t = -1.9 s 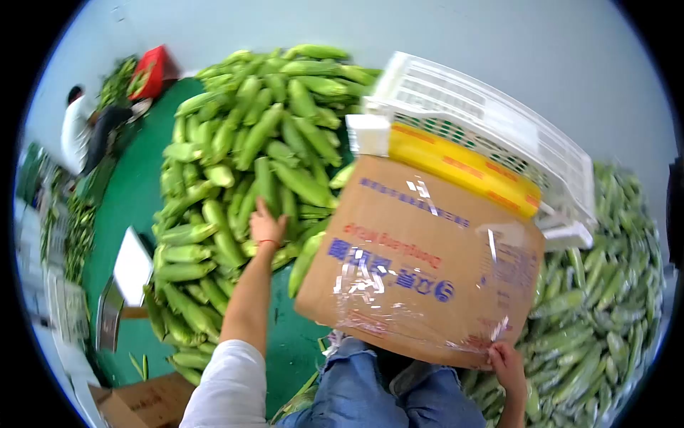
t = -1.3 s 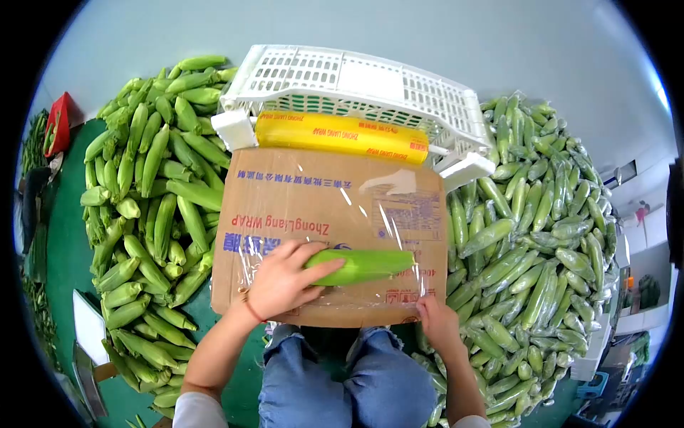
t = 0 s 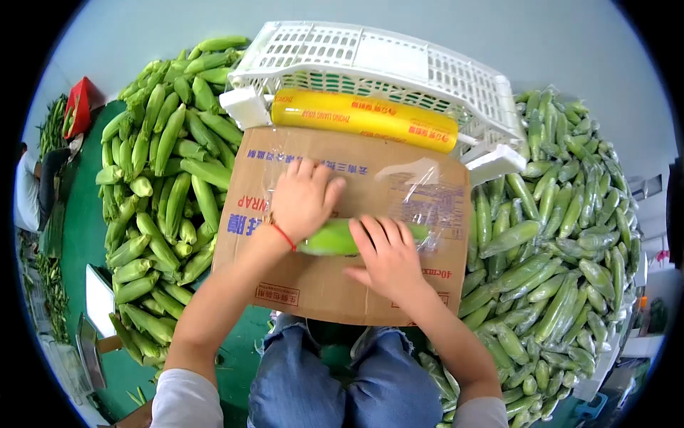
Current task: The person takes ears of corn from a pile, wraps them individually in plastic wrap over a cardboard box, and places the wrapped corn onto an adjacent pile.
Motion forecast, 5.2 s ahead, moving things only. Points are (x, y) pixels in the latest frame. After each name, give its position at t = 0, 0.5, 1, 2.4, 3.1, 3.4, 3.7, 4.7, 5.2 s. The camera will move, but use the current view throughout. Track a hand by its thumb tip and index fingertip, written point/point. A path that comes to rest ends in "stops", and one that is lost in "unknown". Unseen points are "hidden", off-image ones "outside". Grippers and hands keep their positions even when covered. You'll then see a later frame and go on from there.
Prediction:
ear of corn: (361, 236) (349, 212) (343, 320) (530, 273) hidden hidden hidden hidden hidden
ear of corn: (206, 201) (206, 201) (206, 201) (206, 201) (206, 201) (206, 201) (206, 201) (206, 201) (202, 218)
left hand: (339, 204)/(330, 179) (331, 192)/(332, 147) (345, 193)/(351, 151) (432, 326)/(463, 284) (288, 205)/(291, 178) (256, 193)/(253, 188) (284, 210)/(286, 184) (212, 279)/(206, 272) (198, 225)/(203, 220)
right hand: (352, 265)/(361, 228) (348, 240)/(356, 201) (378, 345)/(379, 301) (489, 288)/(478, 255) (431, 230)/(435, 212) (453, 227)/(454, 225) (443, 224)/(442, 224) (436, 307)/(437, 307) (434, 308)/(435, 308)

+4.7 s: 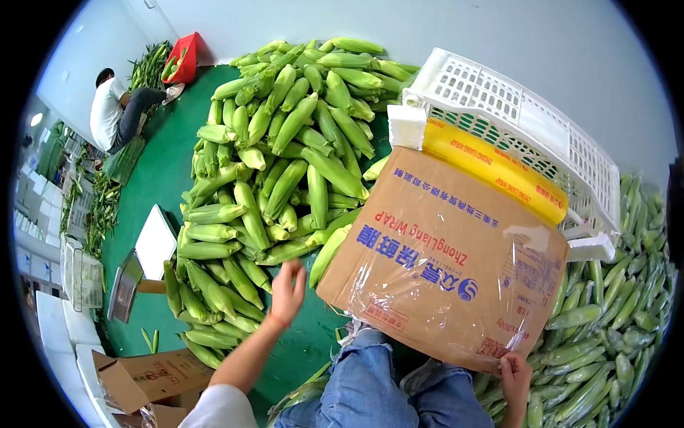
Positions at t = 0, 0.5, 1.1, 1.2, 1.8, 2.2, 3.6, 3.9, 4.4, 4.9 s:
ear of corn: (317, 196) (313, 212) (491, 308) (487, 303) (479, 284) (472, 305) (512, 337) (483, 311) (512, 349) (633, 350)
left hand: (309, 276)/(305, 267) (307, 217)/(312, 214) (449, 307)/(482, 292) (453, 305)/(480, 287) (468, 259)/(463, 252) (458, 290)/(464, 255) (527, 305)/(542, 266) (467, 240)/(470, 236) (464, 355)/(471, 320) (462, 343)/(493, 311)
right hand: (504, 362)/(504, 362) (503, 361)/(503, 362) (508, 369)/(510, 361) (518, 340)/(524, 326) (489, 282)/(504, 279) (472, 300)/(491, 287) (511, 342)/(461, 353) (500, 335)/(475, 321) (551, 322)/(564, 298) (635, 355)/(631, 349)

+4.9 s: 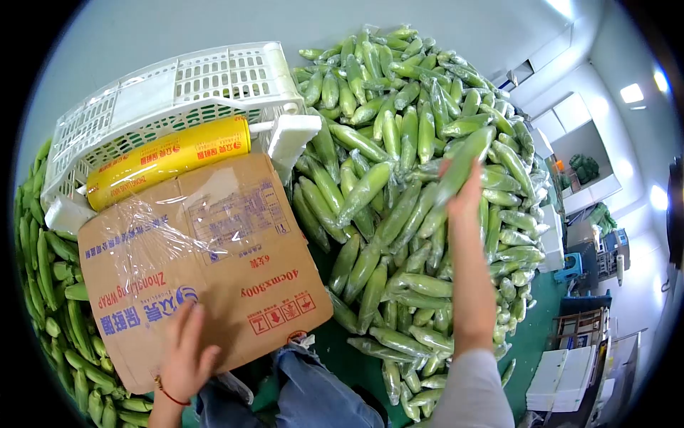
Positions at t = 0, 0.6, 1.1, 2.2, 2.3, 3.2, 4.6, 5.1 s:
ear of corn: hidden hidden (95, 333) (169, 322) (195, 313) (201, 334) (229, 333) (177, 334)
left hand: (215, 351)/(197, 308) (115, 276)/(110, 269) (127, 372)/(120, 369) (154, 367)/(132, 336) (174, 345)/(167, 315) (196, 340)/(180, 318) (168, 290)/(134, 249) (121, 296)/(121, 293)
right hand: (474, 167)/(460, 166) (242, 238)/(240, 234) (294, 328)/(295, 323) (292, 333)/(295, 330) (298, 344)/(296, 336) (199, 307)/(213, 304) (254, 366)/(249, 330) (202, 366)/(185, 322)

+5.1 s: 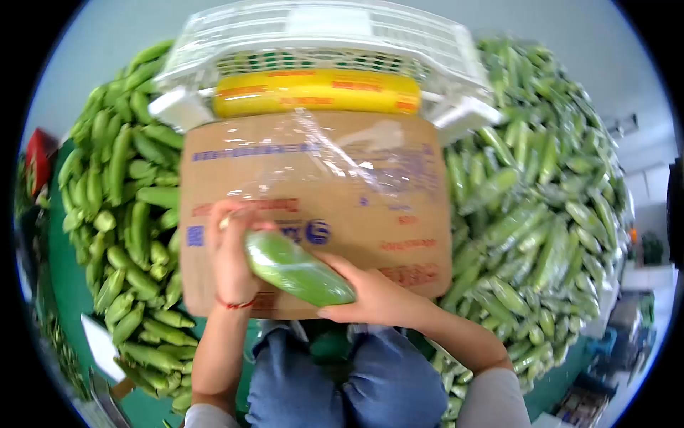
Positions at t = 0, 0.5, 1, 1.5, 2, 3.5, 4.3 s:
ear of corn: (299, 269) (376, 287) (508, 230) hidden hidden hidden hidden
ear of corn: (188, 263) (188, 263) (188, 263) (188, 263) (188, 263) (304, 237) (316, 243)
left hand: (243, 210)/(242, 207) (320, 316)/(311, 275) (363, 303)/(378, 260) (243, 216)/(240, 185) (211, 316)/(212, 310) (276, 289)/(265, 259) (297, 235)/(283, 198)
right hand: (323, 310)/(311, 258) (480, 207)/(465, 183) (524, 218)/(531, 214) (429, 208)/(433, 189) (420, 281)/(421, 280) (336, 235)/(351, 211) (318, 259)/(326, 225)

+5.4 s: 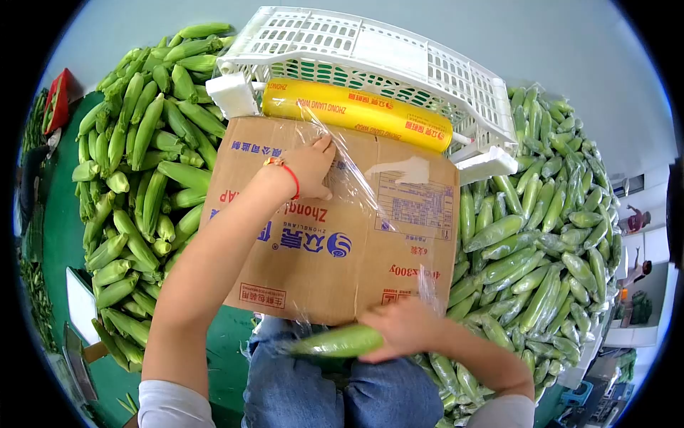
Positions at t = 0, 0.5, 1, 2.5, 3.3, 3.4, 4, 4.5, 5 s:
ear of corn: (342, 342) (350, 273) (373, 297) hidden hidden hidden hidden hidden hidden
ear of corn: (153, 203) (153, 203) (153, 203) (153, 203) (152, 211) (151, 213) (343, 244) (343, 236) (329, 215)
left hand: (328, 192)/(334, 145) (304, 178)/(318, 159) (312, 286)/(331, 287) (221, 255)/(225, 245) (137, 226)/(143, 226) (140, 247)/(143, 237) (313, 266)/(323, 232) (326, 213)/(319, 202) (324, 176)/(321, 129)
right hand: (365, 349)/(370, 315) (372, 249)/(316, 279) (442, 245)/(439, 219) (441, 255)/(442, 254) (411, 305)/(410, 306) (409, 306)/(407, 306) (374, 256)/(389, 232) (363, 232)/(382, 223) (347, 247)/(355, 208)

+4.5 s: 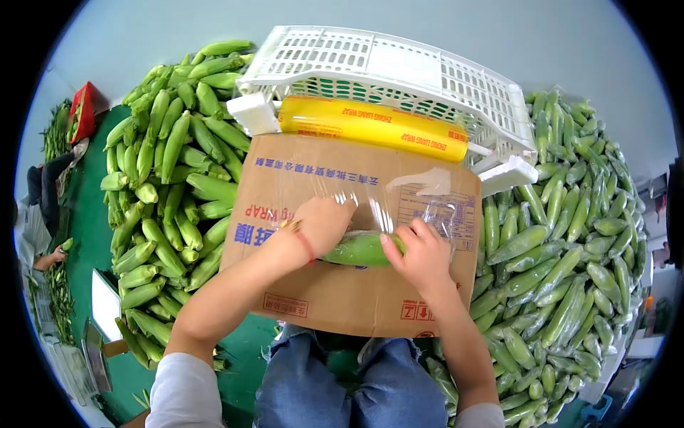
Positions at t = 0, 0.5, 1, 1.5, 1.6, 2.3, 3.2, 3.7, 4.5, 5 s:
ear of corn: (361, 249) (346, 229) (369, 338) (349, 278) (373, 275) (494, 314) hidden hidden hidden hidden
ear of corn: (206, 267) (206, 267) (206, 267) (206, 267) (206, 267) (206, 267) (206, 267) (207, 263) (369, 283) (339, 250)
left hand: (343, 227)/(337, 217) (342, 191)/(338, 146) (353, 199)/(358, 156) (306, 209)/(308, 195) (298, 238)/(311, 236) (409, 334)/(440, 299) (253, 229)/(255, 226) (211, 268)/(209, 259) (340, 297)/(362, 270) (260, 234)/(261, 234)
right hand: (380, 246)/(399, 238) (363, 261)/(370, 223) (396, 360)/(404, 329) (380, 294)/(355, 276) (408, 286)/(415, 254) (499, 312)/(500, 299) (465, 244)/(464, 244) (426, 311)/(428, 312) (433, 325)/(435, 320) (382, 247)/(388, 236)

